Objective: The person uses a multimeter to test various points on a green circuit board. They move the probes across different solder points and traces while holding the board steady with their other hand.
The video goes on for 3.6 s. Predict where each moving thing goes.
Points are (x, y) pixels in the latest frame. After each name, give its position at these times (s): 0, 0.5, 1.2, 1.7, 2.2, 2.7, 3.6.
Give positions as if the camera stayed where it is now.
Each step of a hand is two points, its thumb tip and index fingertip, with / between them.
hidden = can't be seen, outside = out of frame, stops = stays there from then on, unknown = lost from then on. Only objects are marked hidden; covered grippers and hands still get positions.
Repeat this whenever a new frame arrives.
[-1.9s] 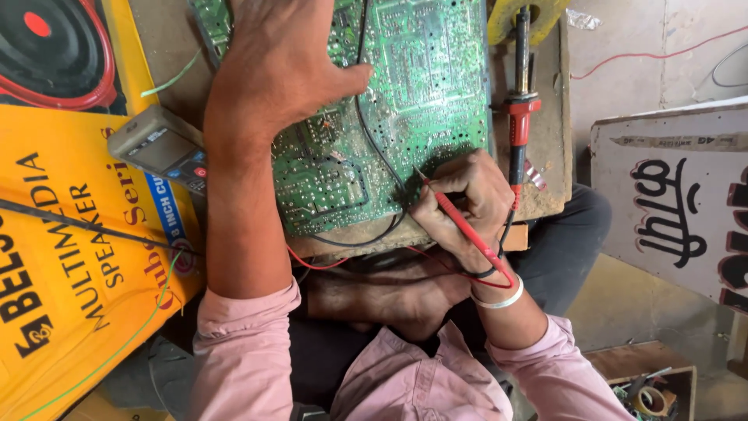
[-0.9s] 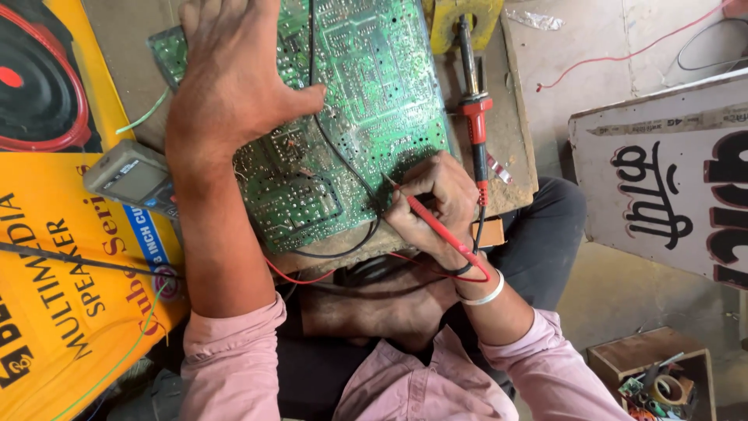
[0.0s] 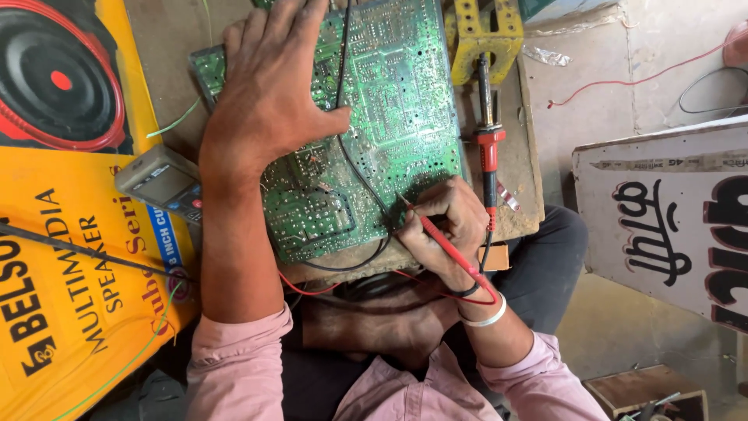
red multimeter probe: (444, 243) (443, 237) (447, 235) (460, 240) (458, 243) (448, 241) (460, 241)
left hand: (344, 117)/outside (347, 115)/outside (342, 111)/outside (346, 110)/outside (343, 113)/outside (343, 113)/outside (345, 114)/(331, 22)
right hand: (407, 207)/(425, 213) (412, 201)/(427, 197) (421, 202)/(421, 190) (459, 222)/(424, 203) (444, 213)/(421, 200) (429, 208)/(417, 198) (446, 206)/(426, 198)

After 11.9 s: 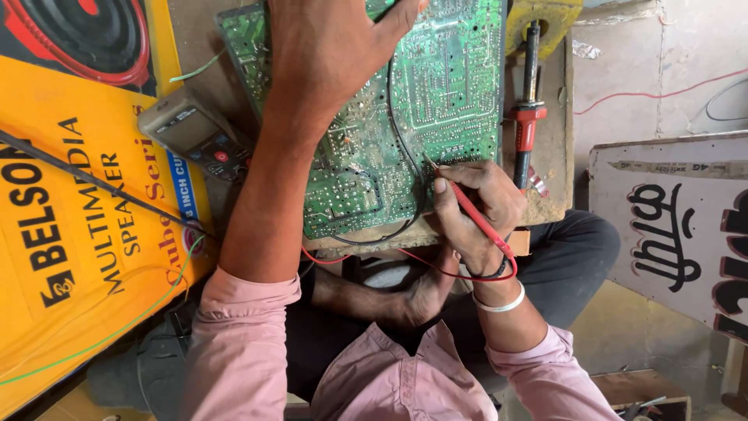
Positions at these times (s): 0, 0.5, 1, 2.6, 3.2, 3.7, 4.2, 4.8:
red multimeter probe: (471, 210) (473, 187) (475, 184) (476, 187) (481, 186) (476, 181) (475, 182) (487, 180)
right hand: (440, 175)/(450, 169) (447, 165)/(474, 164) (459, 169)/(479, 157) (460, 168)/(476, 158) (464, 168)/(478, 159) (461, 168)/(473, 162) (461, 169)/(472, 163) (471, 165)/(482, 159)

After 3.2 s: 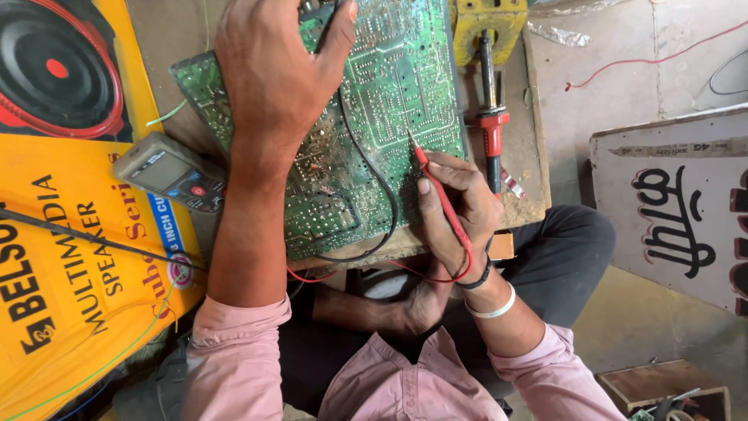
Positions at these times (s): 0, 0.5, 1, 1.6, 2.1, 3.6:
red multimeter probe: (442, 196) (438, 192) (437, 194) (448, 190) (448, 196) (450, 216)

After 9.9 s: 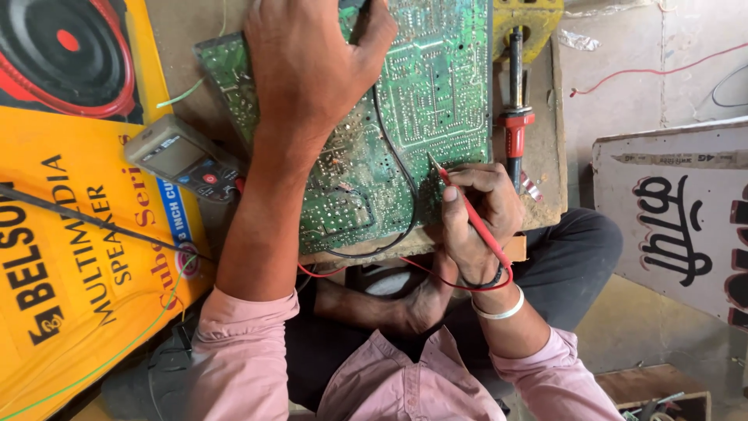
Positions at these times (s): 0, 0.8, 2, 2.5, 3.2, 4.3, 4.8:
red multimeter probe: (471, 214) (471, 217) (472, 216) (471, 217) (480, 206) (467, 202) (469, 246)
black multimeter probe: (361, 21) (347, 5) (338, 8) (338, 16) (338, 16) (337, 9) outside
left hand: (375, 6)/outside outside outside/(327, 6) outside/(322, 22) outside/(325, 20) outside/(332, 3) outside
right hand: (450, 182)/(460, 176) (449, 185)/(458, 179) (449, 186)/(458, 179) (449, 187)/(456, 181) (464, 185)/(484, 182) (457, 184)/(459, 178) (457, 249)/(462, 220)

